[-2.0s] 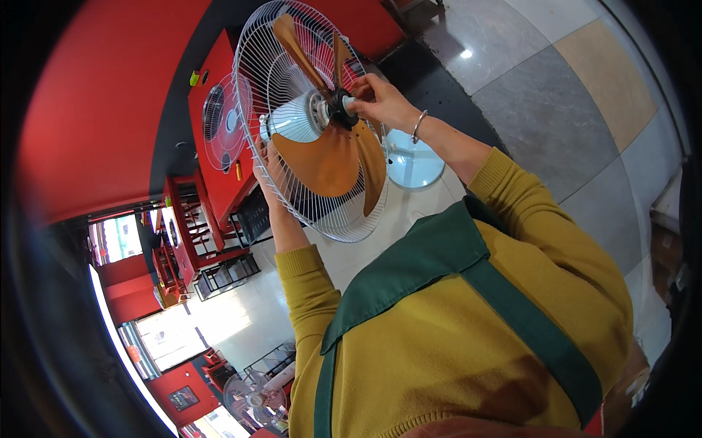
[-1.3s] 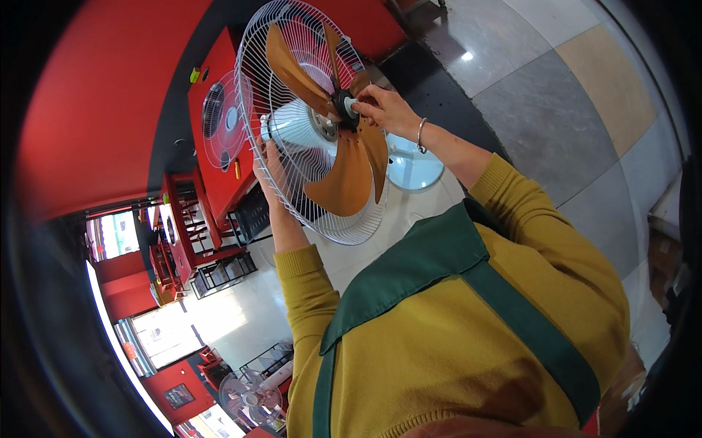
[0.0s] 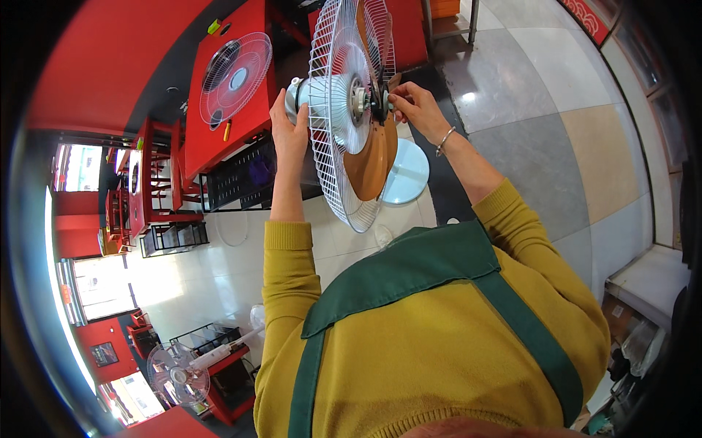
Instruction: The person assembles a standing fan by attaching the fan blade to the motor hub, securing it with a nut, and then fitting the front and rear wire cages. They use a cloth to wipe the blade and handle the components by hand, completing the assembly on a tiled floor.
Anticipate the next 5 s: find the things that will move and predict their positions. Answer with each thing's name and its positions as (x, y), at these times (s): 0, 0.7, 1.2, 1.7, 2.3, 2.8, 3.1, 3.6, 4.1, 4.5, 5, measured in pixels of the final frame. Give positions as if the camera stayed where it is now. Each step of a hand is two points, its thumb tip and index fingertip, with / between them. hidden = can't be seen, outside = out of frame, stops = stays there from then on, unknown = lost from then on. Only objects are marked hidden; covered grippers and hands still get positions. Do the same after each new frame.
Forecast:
orange fan blade: (376, 109) (377, 108) (375, 110) (377, 107) (375, 101) (371, 105) (367, 106) (363, 103) (375, 103) (367, 101) (370, 98)
left hand: (305, 106)/(284, 92) (312, 110)/(290, 90) (282, 248)/(271, 228) (426, 196)/(419, 178) (387, 126)/(348, 121) (380, 123)/(362, 121) (381, 126)/(358, 120) (373, 121)/(353, 117) (380, 109)/(367, 116) stops
right hand: (390, 97)/(391, 99) (391, 96)/(390, 95) (387, 98)/(389, 99) (386, 97)/(389, 98) (377, 102)/(380, 103) (375, 102)/(378, 105) (377, 101)/(381, 104) (378, 106)/(383, 97) (383, 90)/(386, 102) (380, 88)/(389, 108) (380, 93)/(389, 108)

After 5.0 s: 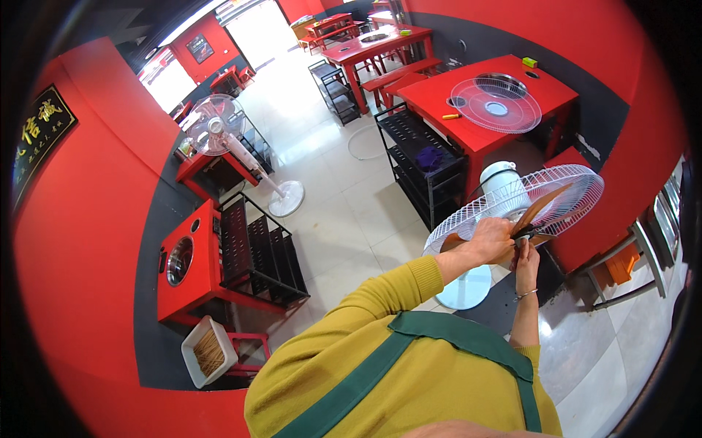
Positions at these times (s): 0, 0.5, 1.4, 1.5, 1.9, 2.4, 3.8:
left hand: (510, 239)/(508, 234) (511, 240)/(507, 232) (517, 240)/(515, 237) (517, 241)/(515, 237) (512, 241)/(504, 235) (512, 240)/(506, 231) (487, 259)/(491, 228)

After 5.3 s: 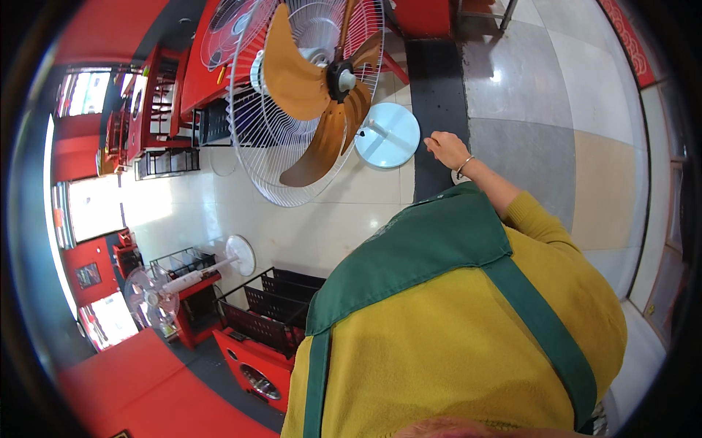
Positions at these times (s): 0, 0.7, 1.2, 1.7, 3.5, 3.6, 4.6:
left hand: (359, 243)/(359, 243) (356, 266)/(355, 267) (367, 265)/(366, 266) (383, 264)/(382, 265) (313, 277)/(315, 278) (301, 274)/(304, 276) (227, 217)/(225, 215)
right hand: (425, 138)/(433, 148) (434, 145)/(441, 150) (432, 152)/(439, 159) (422, 162)/(432, 167) (270, 221)/(272, 215) (263, 215)/(265, 209) (241, 172)/(244, 171)

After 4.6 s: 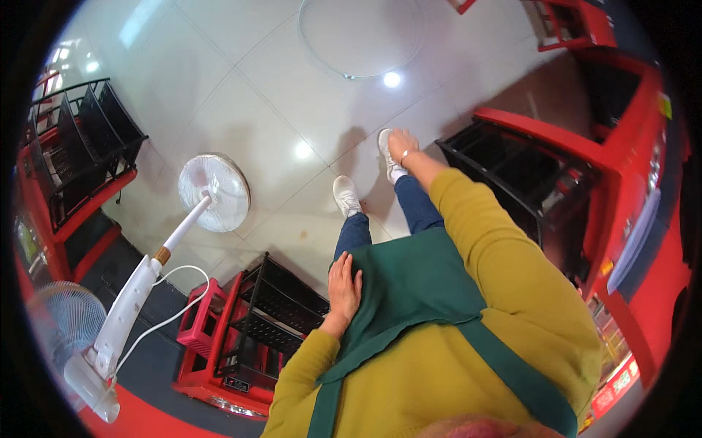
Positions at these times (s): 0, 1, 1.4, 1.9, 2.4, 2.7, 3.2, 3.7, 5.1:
white plastic fan guard ring: (361, 26) (418, 36) (578, 332) (565, 418) (560, 381) (580, 351) (587, 343) (589, 329) (634, 257)
left hand: (359, 273)/(349, 257) (353, 232)/(345, 215) (381, 249)/(387, 213) (562, 299)/(576, 280) (596, 311)/(614, 302) (610, 275)/(613, 267) (627, 263)/(628, 257) (625, 241)/(625, 235) (631, 126)/(630, 107)
right hand: (394, 145)/(392, 143) (431, 46)/(424, 35) (612, 333)/(622, 328) (552, 421)/(558, 423) (536, 420)/(540, 418) (548, 406)/(550, 404) (551, 400)/(554, 396) (555, 392)/(557, 388) (580, 311)/(582, 306)

